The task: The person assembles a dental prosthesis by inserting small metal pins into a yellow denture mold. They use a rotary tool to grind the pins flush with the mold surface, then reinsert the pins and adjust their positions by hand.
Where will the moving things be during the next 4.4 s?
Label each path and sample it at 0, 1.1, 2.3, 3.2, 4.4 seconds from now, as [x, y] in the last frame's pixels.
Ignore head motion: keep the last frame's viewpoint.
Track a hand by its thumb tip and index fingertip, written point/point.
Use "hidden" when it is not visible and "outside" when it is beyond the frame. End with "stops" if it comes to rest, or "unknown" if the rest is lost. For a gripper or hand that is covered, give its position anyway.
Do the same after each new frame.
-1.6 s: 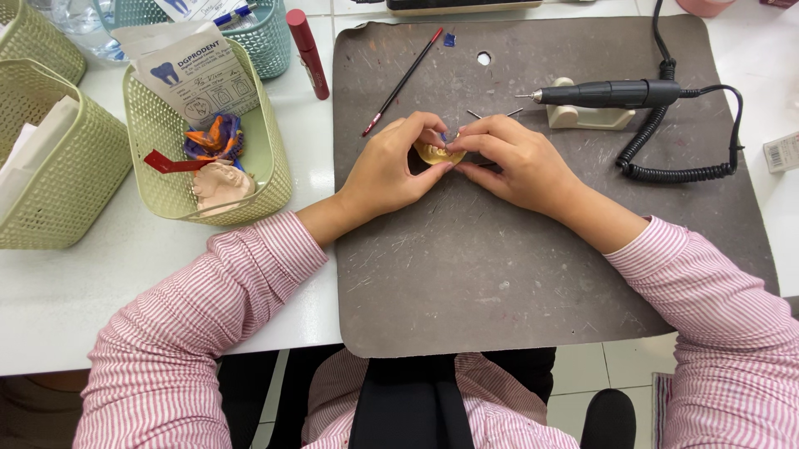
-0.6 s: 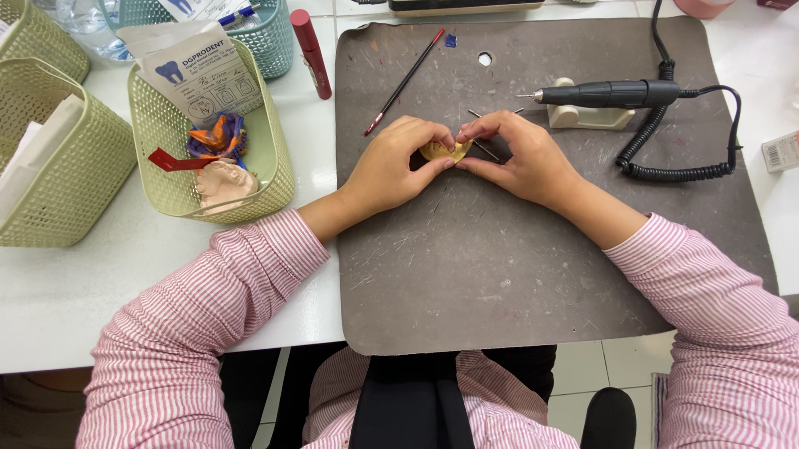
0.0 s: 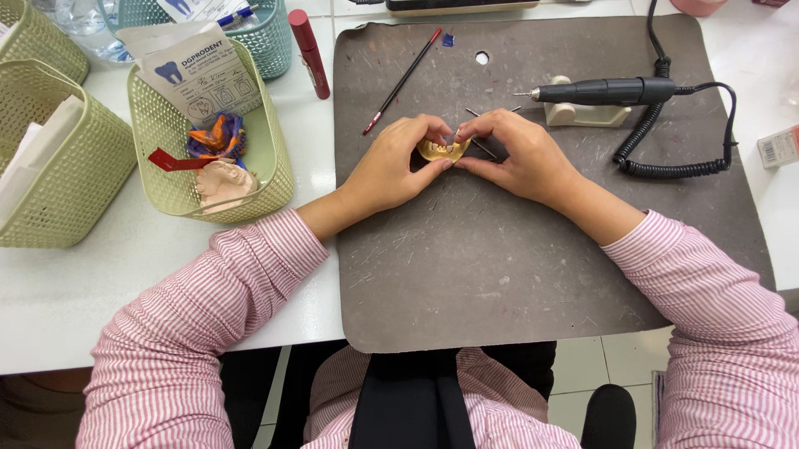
yellow dental arch mold: [442, 151] [442, 142] [460, 217] stops
small piece of blue articulating paper: [449, 138] [442, 133] [458, 121] [461, 166] [456, 167]
left hand: [450, 165]/[444, 136] [442, 166]/[427, 113] [437, 151]/[437, 131] [445, 170]/[456, 151] [444, 172]/[442, 163]
right hand: [461, 164]/[467, 132] [477, 178]/[477, 162] [464, 122]/[462, 124] [467, 150]/[459, 167] [472, 173]/[468, 166]

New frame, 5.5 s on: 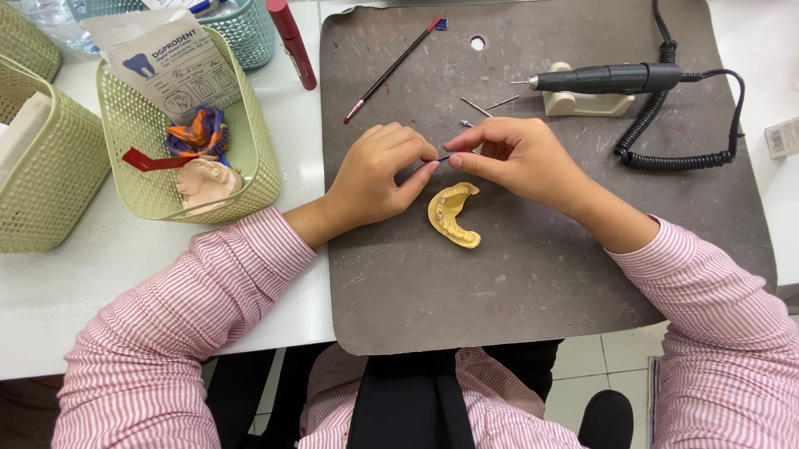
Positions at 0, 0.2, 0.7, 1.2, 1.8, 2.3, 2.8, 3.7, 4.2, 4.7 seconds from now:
yellow dental arch mold: [447, 217] [447, 217] [447, 217] [440, 198] [440, 186] stops
left hand: [432, 169]/[431, 162] [431, 169]/[430, 161] [431, 182]/[419, 164] [441, 187]/[423, 180] [438, 163]/[425, 162] [437, 164]/[424, 162] [436, 164]/[424, 162] [435, 156]/[430, 154] [436, 158]/[426, 160] [435, 157]/[424, 161]
right hand: [458, 162]/[451, 151] [457, 164]/[457, 156] [464, 168]/[468, 160] [470, 168]/[472, 164] [456, 158]/[457, 155] [450, 160]/[453, 157] stops

